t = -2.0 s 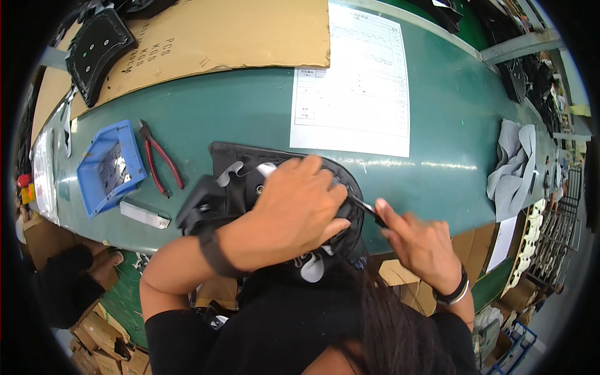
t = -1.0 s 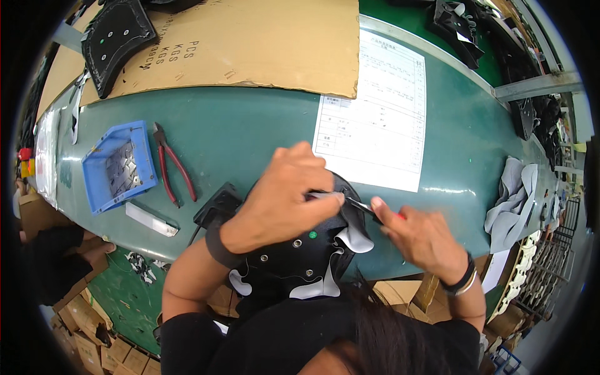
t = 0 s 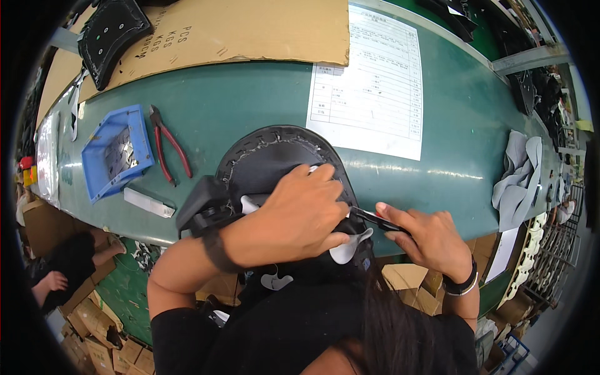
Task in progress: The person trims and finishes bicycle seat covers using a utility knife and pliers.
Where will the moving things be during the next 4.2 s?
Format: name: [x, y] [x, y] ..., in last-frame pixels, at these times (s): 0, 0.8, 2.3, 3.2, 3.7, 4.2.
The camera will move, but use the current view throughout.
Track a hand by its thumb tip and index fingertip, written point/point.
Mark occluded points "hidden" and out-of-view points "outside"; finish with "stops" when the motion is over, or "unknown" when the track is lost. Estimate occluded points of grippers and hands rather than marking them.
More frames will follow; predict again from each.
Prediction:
red and black utility knife: [379, 221] [379, 218] [361, 199] [377, 191] [353, 226] [359, 234]
black padded seat: [286, 187] [279, 190] [281, 193] [272, 180] [271, 184] [254, 193]
black and white fabric offcut: hidden hidden hidden [280, 233] [287, 169] [314, 225]
left hand: [346, 220]/[332, 211] [367, 189]/[341, 192] [340, 151]/[321, 161] [330, 160]/[304, 157] [281, 120]/[300, 137] [324, 234]/[310, 227]
right hand: [395, 240]/[384, 207] [376, 239]/[380, 203] [358, 215]/[366, 176] [367, 208]/[388, 169] [354, 240]/[349, 202] [371, 247]/[359, 216]

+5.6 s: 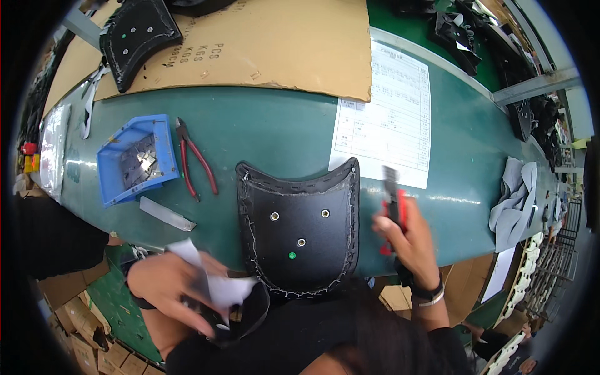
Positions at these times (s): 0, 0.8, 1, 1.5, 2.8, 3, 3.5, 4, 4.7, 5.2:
red and black utility knife: [395, 208] [476, 58] [465, 63] [441, 186] [400, 273] [401, 271] [389, 261] [386, 237] [390, 210] [380, 249]
black padded seat: [457, 39] [456, 39] [449, 53] [401, 230] [375, 236] [384, 241] [367, 226] [340, 231] [341, 250] [371, 144]
black and white fabric offcut: [225, 298] [241, 222] hidden hidden hidden hidden hidden hidden hidden hidden
left hand: [206, 315]/[231, 296] [262, 263]/[262, 264] [267, 288]/[272, 282] [303, 209]/[286, 172] [362, 247]/[375, 233] [372, 242]/[373, 240] [373, 242]/[352, 245] [359, 224]/[349, 224] [319, 218]/[293, 223] [338, 182]/[319, 187]
right hand: [381, 221]/[390, 205] [472, 68]/[477, 64] [455, 72]/[458, 58] [423, 198]/[431, 179] [409, 291]/[406, 262] [400, 288]/[406, 255] [388, 278]/[391, 242] [390, 254]/[390, 221] [397, 222]/[388, 193] [376, 263]/[383, 229]

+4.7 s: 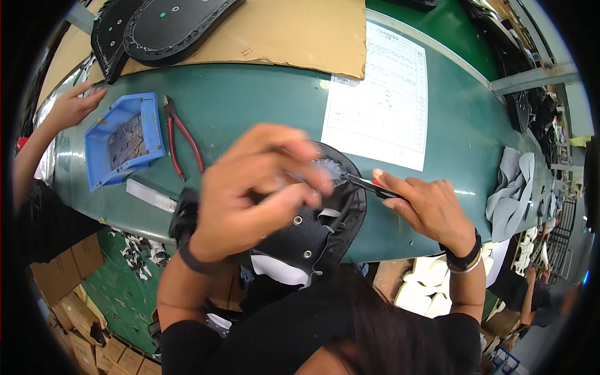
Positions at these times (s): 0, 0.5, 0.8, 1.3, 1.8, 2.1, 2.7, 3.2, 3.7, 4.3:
red and black utility knife: [382, 190] [371, 233] [373, 215] [385, 228] [386, 226] [379, 211] [357, 248] [368, 230] [387, 206] [382, 190]
black padded seat: [300, 216] [310, 201] [297, 213] [290, 203] [287, 193] [278, 199] [300, 209] [271, 195] [295, 214] [277, 195]
black and white fabric offcut: hidden hidden hidden hidden hidden hidden [309, 129] [323, 207] [290, 177] [286, 144]
left hand: [300, 194]/[270, 200] [320, 151]/[298, 156] [345, 206]/[330, 203] [359, 227]/[342, 223] [372, 209]/[348, 203] [367, 194]/[347, 193] [288, 59]/[323, 69] [326, 179]/[304, 189] [275, 158]/[254, 165] [289, 114]/[293, 117]
right hand: [390, 204]/[379, 171] [367, 248]/[375, 210] [374, 231]/[373, 194] [395, 241]/[384, 208] [387, 243]/[391, 208] [370, 228]/[381, 195] [357, 263]/[354, 228] [372, 248]/[367, 211] [393, 224]/[393, 189] [390, 208]/[382, 171]

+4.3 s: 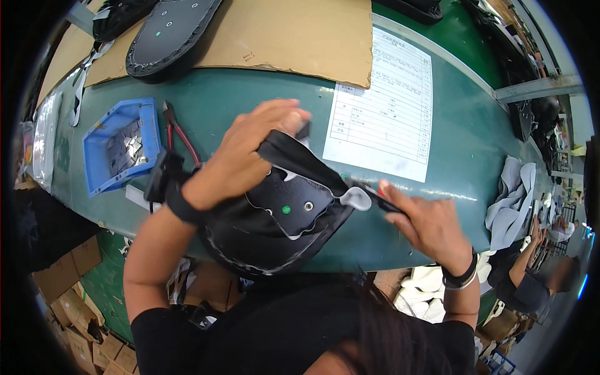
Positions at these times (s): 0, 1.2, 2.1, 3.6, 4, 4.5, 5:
red and black utility knife: [386, 204] [371, 210] [364, 254] outside [333, 178] [398, 226] [368, 207]
black padded seat: [281, 208] [292, 236] [183, 34] stops
black padded seat: hidden hidden hidden outside [296, 104] [335, 236] [322, 229]
black and white fabric offcut: [292, 157] [260, 192] [260, 249] hidden hidden hidden hidden
left hand: [297, 128]/[300, 129] [335, 222]/[316, 216] [173, 341]/[197, 304] [223, 72]/[242, 80] [253, 128]/[273, 128] [306, 226]/[304, 190] [337, 246]/[343, 235]
right hand: [392, 222]/[386, 185] [372, 231]/[379, 191] [366, 271]/[375, 235] outside [320, 207]/[322, 171] [389, 236]/[395, 213] [384, 223]/[349, 200]

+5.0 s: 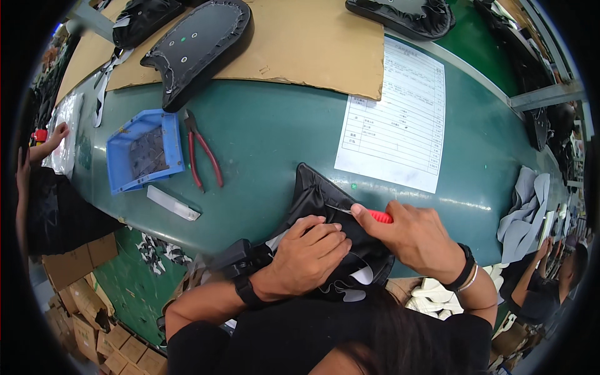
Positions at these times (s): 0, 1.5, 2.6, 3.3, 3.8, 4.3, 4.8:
red and black utility knife: [373, 215] [387, 281] [380, 244] [394, 236] [393, 252] [394, 239] [394, 235]
black padded seat: [328, 234] [339, 242] [315, 234] [309, 213] [315, 214] [313, 210] [312, 209]
left hand: [342, 251]/[348, 241] [345, 198]/[315, 202] [351, 227]/[335, 212] [355, 240]/[340, 238] [386, 218]/[365, 217] [393, 212]/[372, 212] [385, 215]/[367, 209]
right hand: [389, 230]/[354, 208] [383, 295]/[394, 264] [382, 260]/[386, 227] [407, 252]/[397, 223] [389, 269]/[400, 240] [387, 250]/[401, 223] [384, 249]/[397, 220]

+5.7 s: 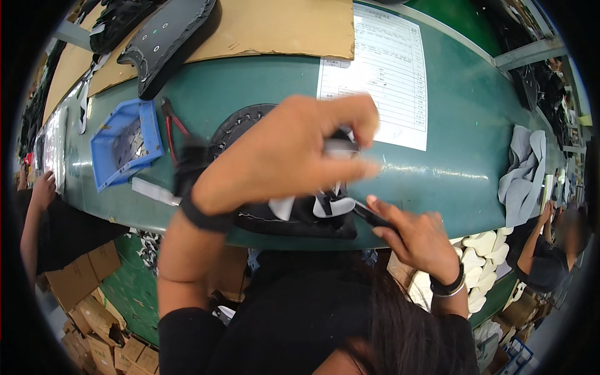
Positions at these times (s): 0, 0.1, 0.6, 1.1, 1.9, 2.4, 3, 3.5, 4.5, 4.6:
red and black utility knife: [373, 217] [374, 204] [387, 189] [370, 235] [365, 218] [397, 68] [377, 6] [421, 187] [384, 188] [403, 204]
black padded seat: [281, 173] [280, 167] [275, 168] [271, 171] [278, 168] [283, 133] [171, 4] stops
black padded seat: outside outside outside outside outside outside [341, 6] [303, 236] [320, 205] [318, 206]
black and white fabric offcut: hidden hidden hidden [318, 190] [215, 155] [187, 111] [226, 271] hidden hidden hidden
left hand: [362, 158]/[366, 138] [311, 186]/[319, 168] [320, 194]/[307, 195] [304, 178]/[292, 172] [124, 104]/[151, 135] [194, 122]/[212, 137] [238, 285]/[238, 281] [273, 236]/[263, 200] [330, 226]/[341, 202] [327, 224]/[342, 199]
right hand: [378, 231]/[372, 194] [378, 221]/[370, 186] [387, 208]/[386, 169] [369, 247]/[373, 212] [370, 230]/[377, 191] [385, 83]/[389, 73] [366, 21]/[366, 5] [402, 202]/[407, 186] [403, 204]/[362, 181] [419, 220]/[383, 195]

